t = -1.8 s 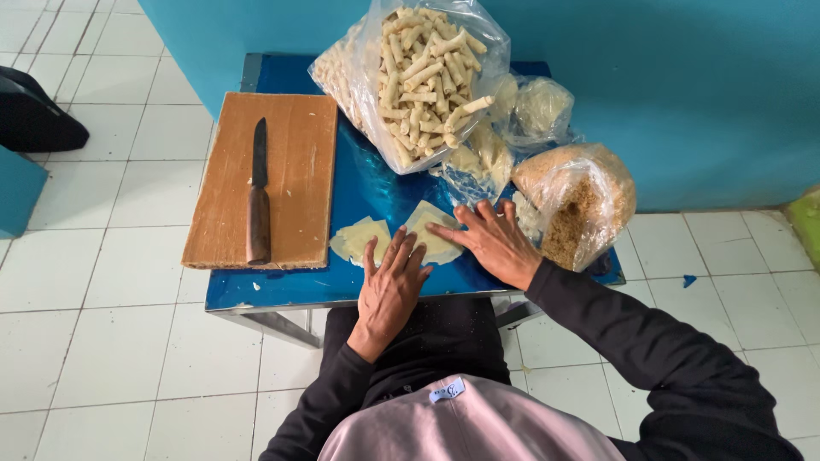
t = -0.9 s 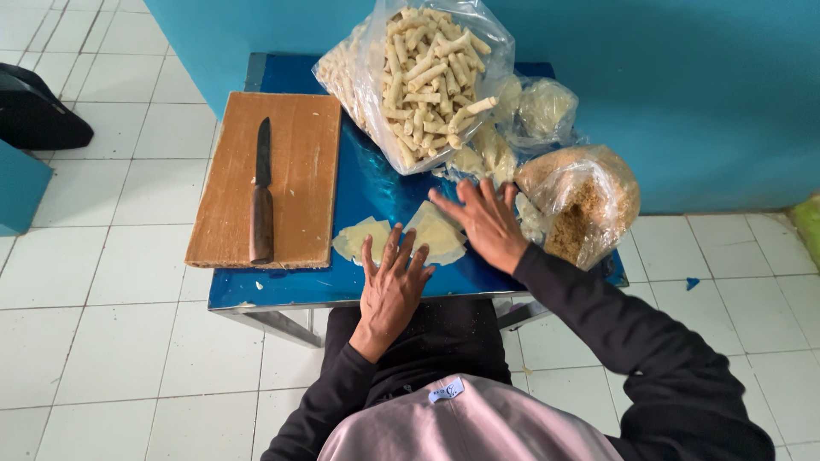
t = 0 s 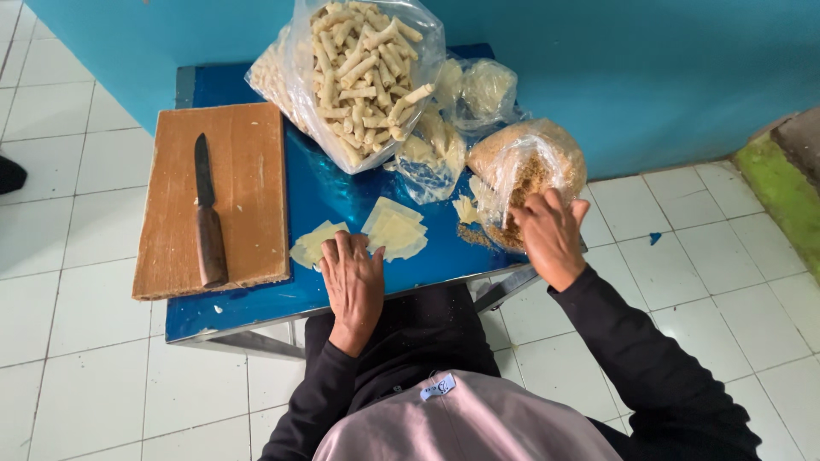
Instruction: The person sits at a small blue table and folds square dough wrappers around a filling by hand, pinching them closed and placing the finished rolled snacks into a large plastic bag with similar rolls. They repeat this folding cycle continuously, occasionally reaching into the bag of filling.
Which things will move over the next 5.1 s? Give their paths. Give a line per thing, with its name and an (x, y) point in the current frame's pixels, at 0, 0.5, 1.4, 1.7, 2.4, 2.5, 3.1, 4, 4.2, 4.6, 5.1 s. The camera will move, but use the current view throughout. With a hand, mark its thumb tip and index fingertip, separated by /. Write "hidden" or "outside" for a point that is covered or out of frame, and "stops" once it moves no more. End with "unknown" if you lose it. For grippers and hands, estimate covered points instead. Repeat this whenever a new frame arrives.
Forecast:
left hand: (383, 251)/(365, 239) (382, 249)/(378, 245) (395, 245)/(385, 234) (399, 261)/(393, 237) (397, 259)/(393, 236) (397, 259)/(393, 236) (400, 260)/(392, 234) (393, 251)/(394, 239) (392, 250)/(393, 239) (401, 260)/(396, 238) (393, 242)/(392, 239)
right hand: (521, 219)/(516, 208) (516, 227)/(516, 222) (414, 246)/(402, 237) (446, 267)/(424, 247) (477, 237)/(461, 227) (476, 238)/(464, 229) (424, 240)/(403, 233) (429, 247)/(422, 229) (430, 239)/(421, 232) (425, 247)/(410, 227) (406, 228)/(409, 225)

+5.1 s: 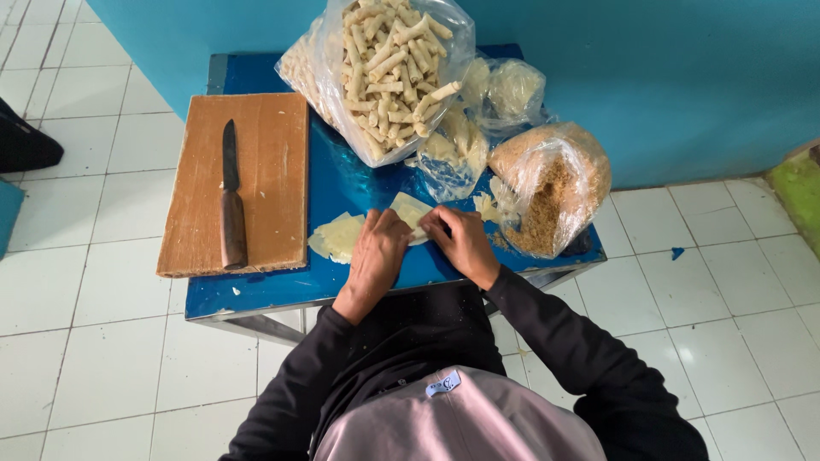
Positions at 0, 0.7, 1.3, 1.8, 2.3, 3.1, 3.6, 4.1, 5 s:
pale square dough wrapper: (416, 230) (415, 232) (412, 229) (414, 223) (410, 209) hidden hidden hidden hidden
left hand: (408, 238)/(408, 235) (411, 237)/(410, 232) (406, 224)/(405, 222) (410, 227)/(404, 221) (403, 236)/(389, 222) (400, 237)/(395, 227) (397, 232)/(393, 216) (396, 235)/(391, 211) (406, 232)/(396, 201)
right hand: (423, 225)/(426, 222) (419, 239)/(420, 231) (418, 237)/(420, 227) (421, 228)/(421, 220) (434, 207)/(414, 186) (453, 72)/(448, 63) (534, 225)/(516, 222) (518, 240)/(509, 232) (425, 231)/(412, 224)

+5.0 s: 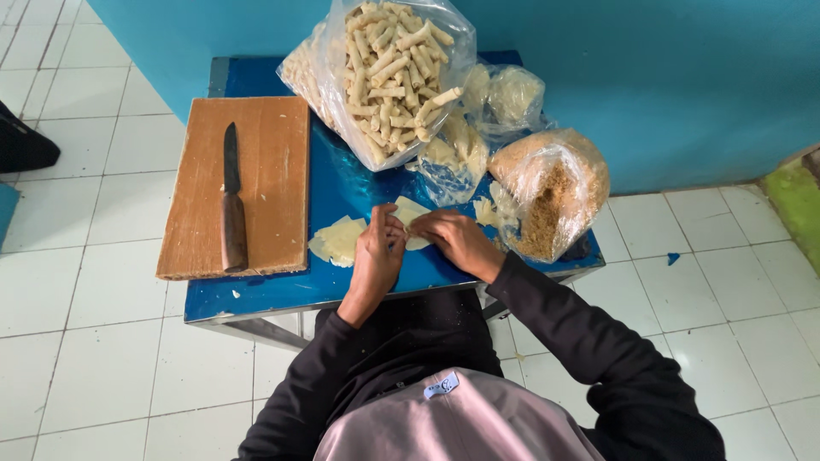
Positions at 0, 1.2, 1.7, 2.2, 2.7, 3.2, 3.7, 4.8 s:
pale square dough wrapper: (411, 223) (418, 226) (415, 223) (414, 227) (411, 223) (410, 220) (404, 204) hidden
pale square dough wrapper: hidden hidden hidden hidden hidden hidden (405, 222) (421, 215)
left hand: (405, 236)/(395, 205) (404, 238)/(409, 228) (405, 227)/(406, 224) (410, 238)/(409, 229) (404, 222)/(403, 221) (404, 227)/(405, 218) (391, 228)/(380, 219) (408, 208)/(402, 206)
right hand: (424, 235)/(412, 228) (433, 246)/(428, 228) (422, 222)/(426, 218) (418, 234)/(420, 227) (417, 225)/(415, 221) (424, 224)/(414, 214) (422, 207)/(401, 192) (518, 207)/(508, 213)

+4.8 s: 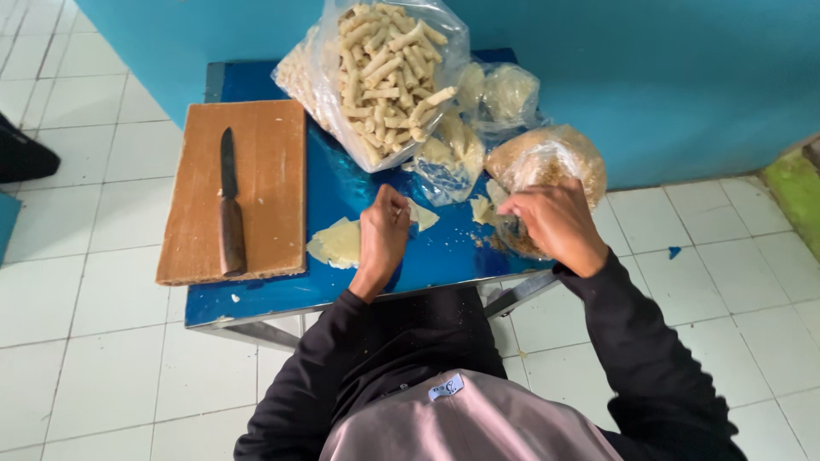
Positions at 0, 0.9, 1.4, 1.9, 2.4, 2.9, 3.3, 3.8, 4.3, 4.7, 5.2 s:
pale square dough wrapper: (419, 215) (408, 247) (406, 248) (406, 248) (409, 245) (405, 248) (403, 243) (402, 243) (403, 240) (400, 239) (400, 230)
left hand: (407, 208)/(400, 207) (384, 255)/(374, 219) (392, 248)/(378, 214) (402, 271)/(397, 240) (395, 257)/(395, 239) (405, 271)/(401, 251) (397, 243)/(397, 240) (400, 249)/(398, 251) (394, 244)/(397, 241) (397, 247)/(397, 235) (392, 236)/(391, 229)
right hand: (516, 205)/(506, 211) (532, 233)/(530, 235) (398, 252)/(399, 248) (469, 262)/(419, 251) (454, 267)/(434, 252) (421, 261)/(414, 247) (409, 242)/(409, 240) (408, 256)/(410, 248) (406, 249)/(409, 240) (408, 246)/(405, 234) (415, 242)/(402, 229)

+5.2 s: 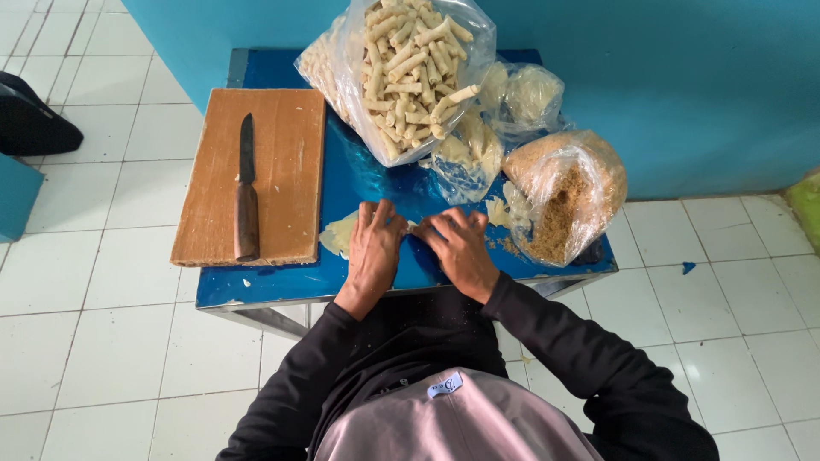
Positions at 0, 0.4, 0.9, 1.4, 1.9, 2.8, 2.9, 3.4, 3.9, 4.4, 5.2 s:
pale square dough wrapper: (411, 227) (406, 219) (404, 172) hidden hidden hidden hidden hidden hidden hidden hidden
pale square dough wrapper: (340, 234) (364, 236) (365, 233) (375, 233) (403, 221) (429, 218) (439, 202) (420, 222) stops
pale square dough wrapper: hidden hidden hidden hidden hidden (398, 236) (391, 240) (381, 238) (411, 244) (429, 218) (416, 237)
pale square dough wrapper: hidden hidden hidden hidden hidden (388, 230) (382, 233) (377, 233) (404, 240) (392, 231) (363, 238)
left hand: (404, 232)/(402, 225) (347, 234)/(349, 214) (350, 235)/(335, 217) (367, 224)/(359, 218) (384, 208)/(396, 198) (379, 237)/(374, 205) (376, 230)/(368, 201) (376, 226)/(367, 200) (417, 237)/(391, 228) (370, 226)/(366, 230) (335, 237)/(333, 242)
right hand: (426, 239)/(414, 226) (425, 224)/(406, 211) (413, 171)/(402, 164) (442, 108)/(435, 92) (410, 235)/(414, 220) (446, 204)/(442, 203) (452, 201)/(450, 201) (399, 253)/(405, 229) (426, 228)/(417, 230) (457, 213)/(440, 210) (409, 263)/(406, 246)

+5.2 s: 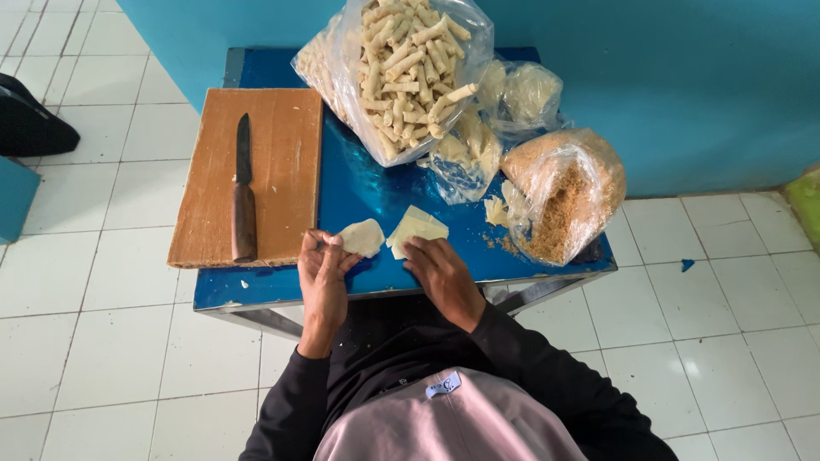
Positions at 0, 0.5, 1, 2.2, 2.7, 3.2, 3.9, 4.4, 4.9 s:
pale square dough wrapper: (361, 238) (412, 250) stops
left hand: (334, 237)/(331, 242) (407, 254)/(393, 244) (401, 253)/(391, 241) (402, 254)/(392, 233) (402, 254)/(391, 232) (402, 253)/(393, 229) (401, 255)/(395, 235) (402, 255)/(395, 237) (397, 257)/(390, 229)
right hand: (407, 263)/(404, 246) (424, 241)/(433, 236) (429, 243)/(435, 230) (496, 133)/(479, 134) (489, 150)/(465, 157) (448, 231)/(415, 227) (453, 216)/(402, 215) (455, 226)/(417, 209) (576, 238)/(558, 229)

